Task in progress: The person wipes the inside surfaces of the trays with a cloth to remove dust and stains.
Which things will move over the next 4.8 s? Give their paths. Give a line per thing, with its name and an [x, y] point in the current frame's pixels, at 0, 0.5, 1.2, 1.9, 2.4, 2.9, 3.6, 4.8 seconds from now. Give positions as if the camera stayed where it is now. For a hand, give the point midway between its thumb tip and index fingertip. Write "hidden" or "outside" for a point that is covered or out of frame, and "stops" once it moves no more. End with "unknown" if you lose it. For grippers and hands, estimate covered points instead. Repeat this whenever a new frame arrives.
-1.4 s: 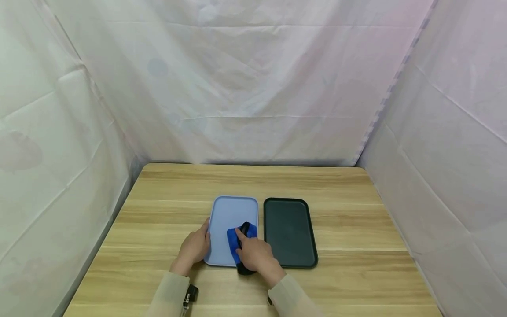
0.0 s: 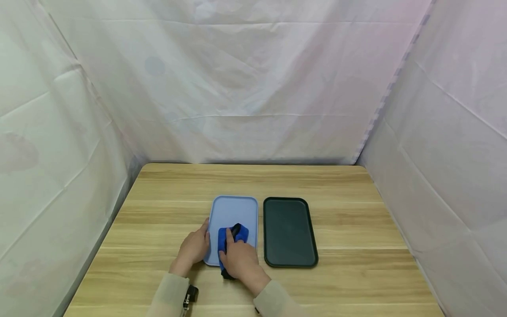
blue and black cloth: [231, 245] [226, 244] [223, 244] [223, 239] [223, 232] [224, 226] [225, 218] [233, 213]
right hand: [222, 242] [218, 241] [214, 240] [215, 233] [217, 226] [218, 219] [219, 211] [226, 208]

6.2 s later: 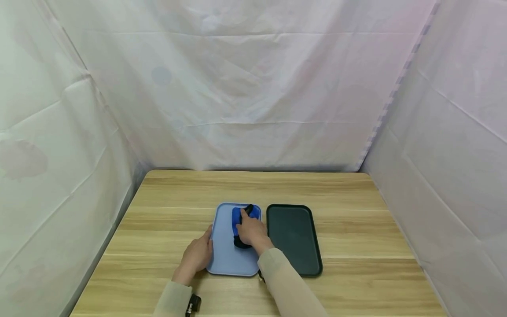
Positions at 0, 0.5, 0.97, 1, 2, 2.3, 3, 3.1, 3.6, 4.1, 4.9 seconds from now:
blue and black cloth: [244, 223] [245, 228] [245, 232] [245, 232] [244, 247] [243, 250] [242, 252] [242, 252] [237, 252] [231, 251] [226, 251]
right hand: [238, 218] [238, 224] [238, 229] [238, 230] [235, 244] [235, 247] [234, 250] [234, 251] [228, 250] [223, 248] [218, 246]

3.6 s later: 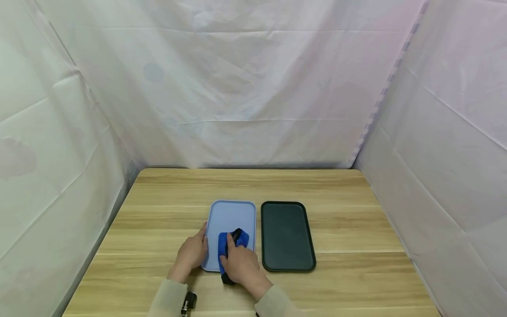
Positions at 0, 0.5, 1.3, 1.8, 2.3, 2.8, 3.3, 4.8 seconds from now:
blue and black cloth: [231, 249] [226, 249] [221, 248] [221, 246] [222, 239] [222, 233] [222, 228] [228, 218]
right hand: [223, 248] [218, 246] [213, 244] [213, 241] [214, 234] [215, 227] [216, 222] [223, 212]

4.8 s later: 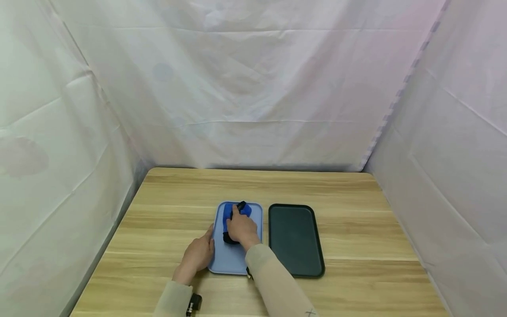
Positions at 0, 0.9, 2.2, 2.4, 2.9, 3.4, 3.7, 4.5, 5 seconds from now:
blue and black cloth: [235, 219] [242, 220] [247, 229] [246, 231] [245, 238] [245, 243] [245, 245] [245, 252] [240, 252]
right hand: [230, 213] [236, 216] [240, 225] [239, 228] [238, 235] [237, 242] [237, 245] [237, 253] [231, 252]

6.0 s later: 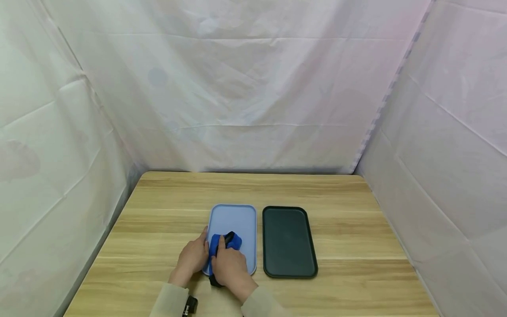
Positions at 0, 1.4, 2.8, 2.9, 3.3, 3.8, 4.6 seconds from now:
blue and black cloth: [223, 252] [223, 238] [226, 226] [225, 226] [224, 226] [225, 226] [269, 233]
left hand: [206, 236] [205, 237] [206, 237] [205, 237] [205, 236] [202, 236] [255, 248]
right hand: [215, 248] [217, 231] [219, 220] [219, 220] [218, 220] [219, 219] [270, 223]

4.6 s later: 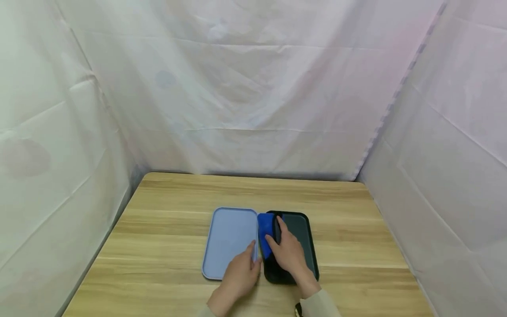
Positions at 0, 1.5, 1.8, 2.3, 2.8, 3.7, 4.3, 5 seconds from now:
blue and black cloth: [271, 238] [288, 240] [289, 238] [291, 233] [287, 231] [281, 230] [281, 234] [281, 241]
left hand: [257, 252] [267, 263] stops
right hand: [272, 227] [283, 236] [284, 233] [285, 227] [279, 225] [272, 225] [271, 229] [273, 239]

